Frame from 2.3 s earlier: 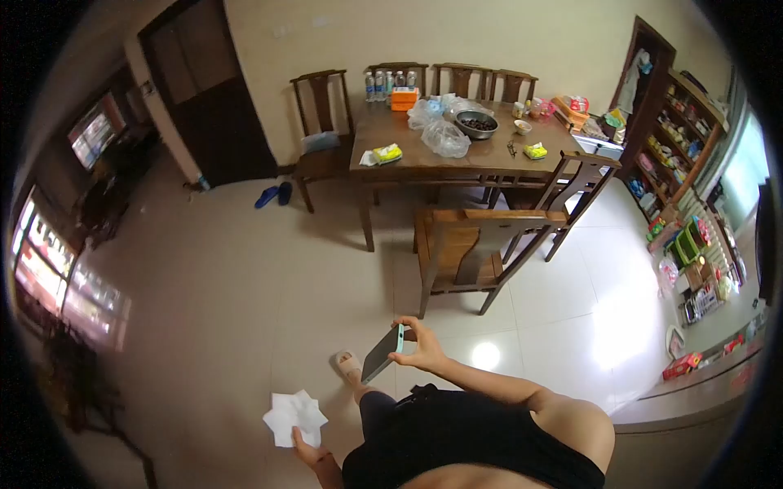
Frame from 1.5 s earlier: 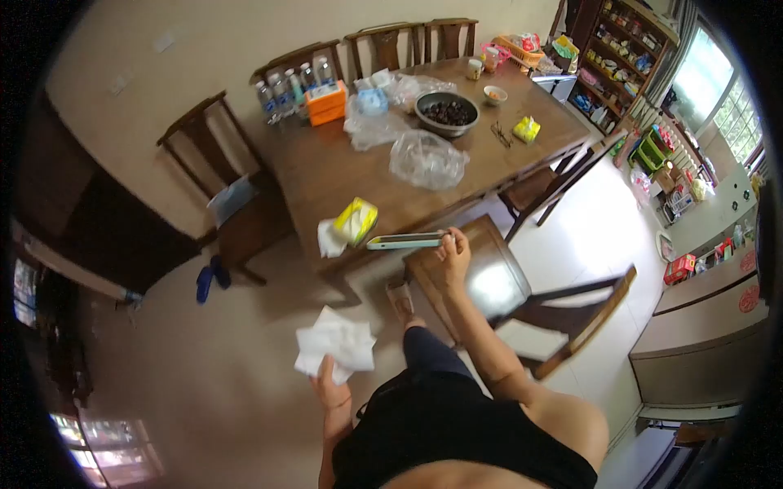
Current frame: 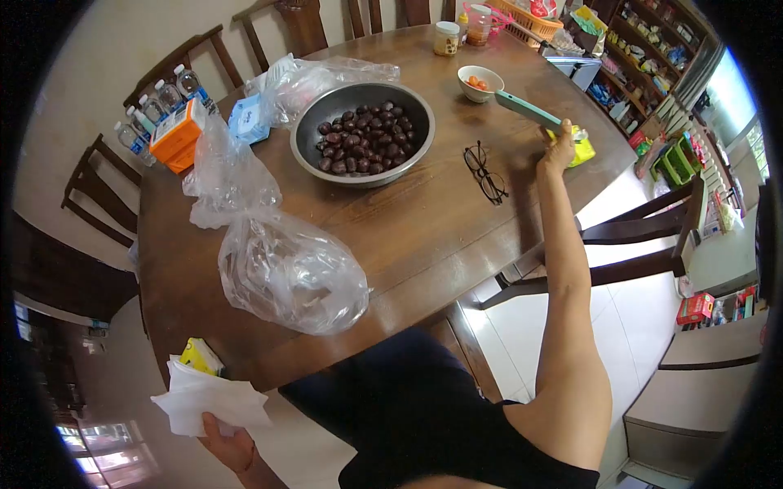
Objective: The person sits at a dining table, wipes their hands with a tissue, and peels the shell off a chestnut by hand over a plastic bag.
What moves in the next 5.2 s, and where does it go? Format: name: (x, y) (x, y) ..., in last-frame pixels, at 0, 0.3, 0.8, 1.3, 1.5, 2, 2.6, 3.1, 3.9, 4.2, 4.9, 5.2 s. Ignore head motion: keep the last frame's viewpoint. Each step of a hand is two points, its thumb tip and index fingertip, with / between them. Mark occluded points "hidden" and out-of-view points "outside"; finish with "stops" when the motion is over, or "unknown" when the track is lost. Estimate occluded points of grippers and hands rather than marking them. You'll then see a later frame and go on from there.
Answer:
smartphone in mint green case: (530, 111) (531, 130) (519, 147) stops
wrinkled white tissue: (210, 400) (216, 359) (269, 322) (295, 306) (308, 311) (419, 241) (378, 337) (369, 451) (342, 419) (361, 437) (348, 441) (335, 439)
flat folded white tissue: (210, 402) (216, 361) (266, 324) (294, 296) (311, 297) (163, 282) (186, 251) stops
left hand: (202, 411)/(188, 390) (209, 373)/(199, 352) (248, 333)/(248, 308) (282, 324)/(262, 293) (305, 334)/(285, 296) (159, 302)/(156, 285) (359, 374)/(319, 301) outside/(329, 461) (375, 472)/(388, 455) (374, 471)/(388, 450) (355, 473)/(372, 446) (345, 476)/(364, 446)
right hand: (567, 122)/(562, 125) (551, 132)/(565, 136) (540, 162)/(560, 152) (541, 159)/(544, 132) (348, 349)/(361, 251) (464, 258)/(467, 245) (418, 317)/(409, 314) outside/(459, 470) (342, 364)/(338, 378) (365, 438)/(374, 444) (342, 429)/(351, 445) (333, 428)/(345, 446)

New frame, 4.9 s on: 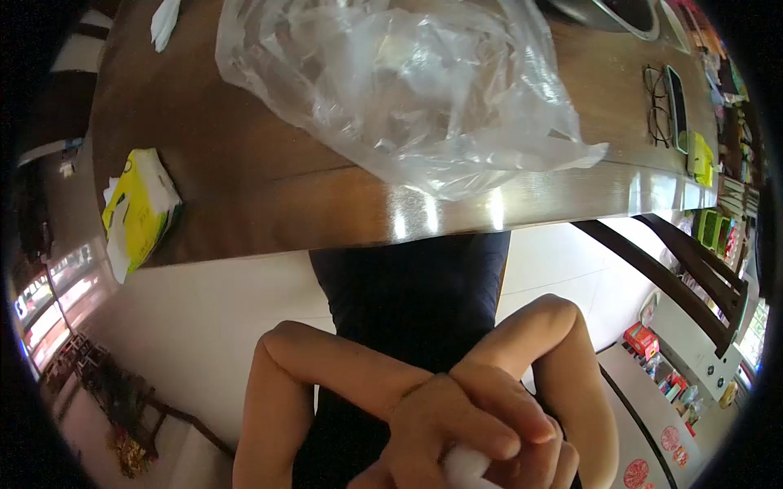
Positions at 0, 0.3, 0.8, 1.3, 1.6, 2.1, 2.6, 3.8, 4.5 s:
wrinkled white tissue: (465, 469) (445, 472) (469, 471) (481, 474) (501, 469) (544, 306) outside (625, 137) (722, 181)
clear plastic bag: (410, 88) (410, 88) (410, 88) (410, 88) (410, 88) (410, 88) (410, 88) (447, 64) (642, 126)
metal bowl of chestnuts: (606, 13) (606, 13) (606, 13) (606, 13) (606, 13) (606, 13) (606, 13) (606, 13) outside
left hand: outside/(516, 486) outside outside/(544, 486) outside outside (491, 408)/(511, 265) unknown
right hand: (506, 488)/outside outside (497, 444)/(484, 422) outside/(499, 488) outside (520, 329)/(528, 351) unknown

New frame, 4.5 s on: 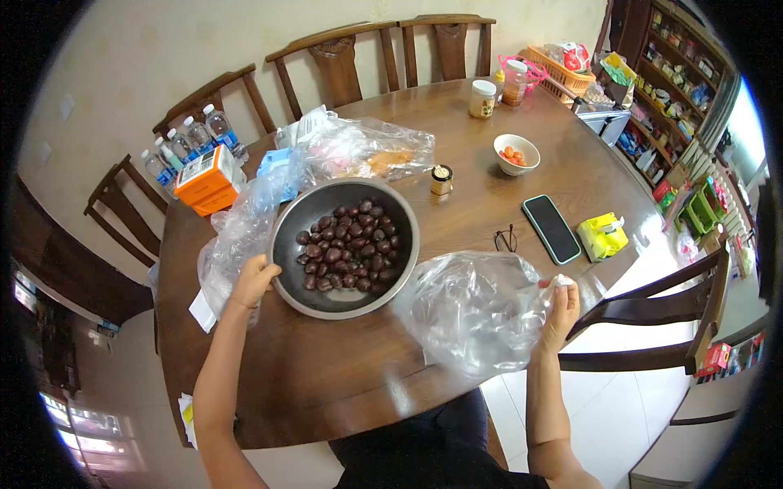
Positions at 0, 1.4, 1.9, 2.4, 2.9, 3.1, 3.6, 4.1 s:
wrinkled white tissue: (560, 284) (475, 394) (520, 378) (489, 395) (404, 405) (220, 319) (252, 324) (252, 324)
clear plastic bag: (475, 311) (425, 342) (432, 339) (442, 343) (442, 327) stops
clear plastic bag: (242, 238) (233, 304) (219, 348) (221, 313) (221, 311) (215, 320) (221, 344) (251, 356)
left hand: (280, 267)/(282, 270) (214, 363)/(207, 365) (169, 339)/(174, 343) (196, 329)/(192, 299) (197, 331)/(193, 299) (188, 330)/(193, 301) (172, 338)/(158, 298) (242, 383)/(227, 360)
right hand: (560, 283)/(555, 280) (447, 405)/(456, 395) (520, 388)/(511, 375) (468, 413)/(473, 404) (361, 446)/(354, 431) (207, 358)/(204, 337) (276, 358)/(234, 318) (298, 383)/(270, 331)

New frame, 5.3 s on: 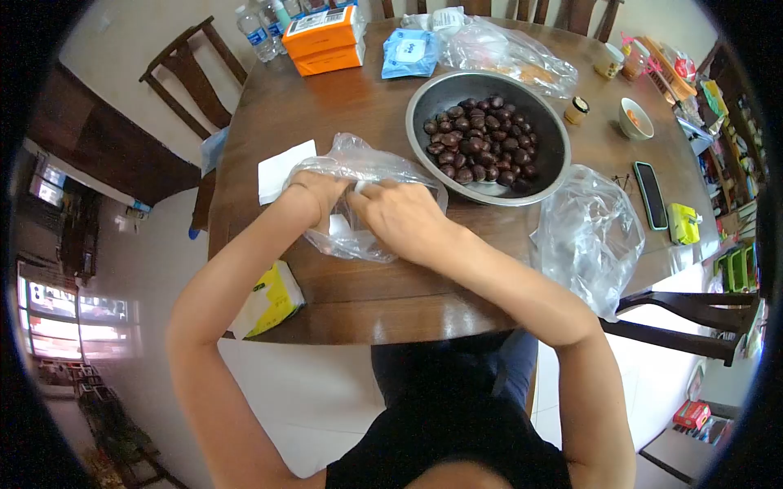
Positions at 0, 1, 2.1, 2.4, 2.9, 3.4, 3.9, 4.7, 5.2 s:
clear plastic bag: (587, 238) (586, 242) (524, 262) (494, 259) (508, 258) (502, 259) (498, 252) stops
dark brown chestnut: hidden hidden hidden hidden (539, 149) (532, 167) (516, 246) (499, 249) (498, 257)
left hand: (321, 249)/(344, 182) (503, 254)/(537, 248) (505, 267)/(518, 258) (458, 275)/(471, 221) (464, 295)/(477, 232) (478, 295)/(494, 242) (511, 261)/(527, 226) (506, 271)/(505, 234) (511, 276)/(507, 239)
right hand: (369, 224)/(362, 193) (614, 227)/(633, 191) (541, 264)/(545, 227) (522, 273)/(507, 209) (549, 157)/(546, 145) (537, 185)/(538, 165) (528, 230)/(495, 251) (512, 255)/(493, 244) (506, 268)/(491, 252)

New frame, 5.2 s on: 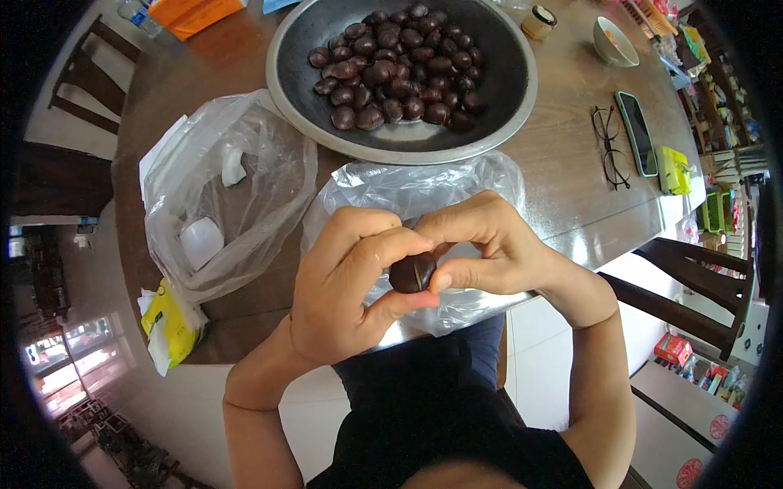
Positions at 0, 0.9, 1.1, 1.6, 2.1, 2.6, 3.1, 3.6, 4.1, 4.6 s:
dark brown chestnut: (412, 271) (411, 251) (412, 251) (409, 254) (414, 250) (413, 242) (409, 247) (414, 242) (396, 234) (382, 231)
left hand: (439, 301)/(425, 242) (411, 270)/(419, 224) (412, 273)/(415, 225) (409, 274)/(410, 236) (406, 267)/(414, 232) (421, 262)/(414, 218) (423, 267)/(413, 216) (418, 253)/(420, 216) (410, 273)/(387, 205) (399, 250)/(379, 214)
right hand: (428, 292)/(402, 258) (425, 263)/(399, 243) (427, 256)/(407, 248) (429, 256)/(415, 249) (426, 249)/(423, 237) (439, 243)/(420, 236) (433, 250)/(439, 246) (440, 231)/(440, 234) (437, 217)/(448, 210) (452, 246)/(439, 195)

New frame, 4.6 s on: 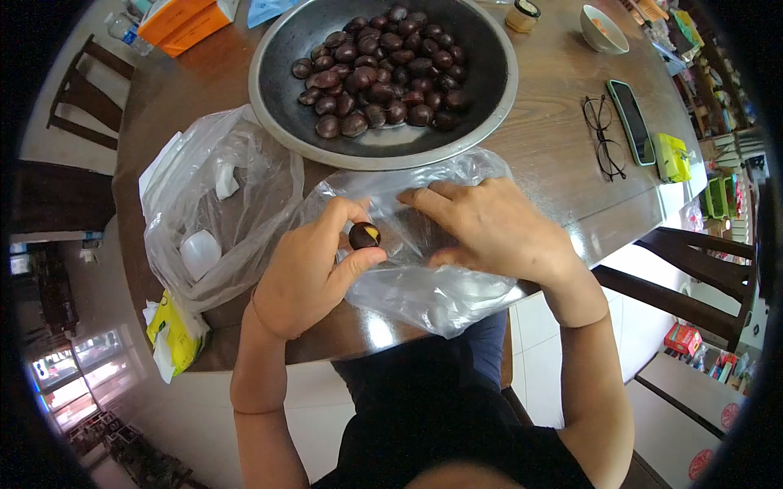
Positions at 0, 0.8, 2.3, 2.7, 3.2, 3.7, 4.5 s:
clear plastic bag: (414, 242) (387, 254) (529, 154) (550, 119) (555, 112) stops
clear plastic bag: (221, 207) (221, 207) (302, 244) (319, 258) (310, 254) (366, 249) (369, 250)
dark brown chestnut: (365, 236) (351, 280) (392, 320) (442, 311) (304, 321) (321, 287) (361, 263)
left hand: (381, 254)/(361, 220) (365, 306)/(353, 270) (405, 340)/(390, 307) (452, 329)/(440, 298) (345, 346)/(305, 300) (339, 306)/(319, 262) (373, 278)/(354, 242)
right hand: (437, 247)/(421, 197) (408, 245)/(403, 235) (583, 174)/(597, 148) (553, 120)/(555, 56) (419, 295)/(407, 265) (448, 246)/(460, 225) (371, 274)/(384, 267)

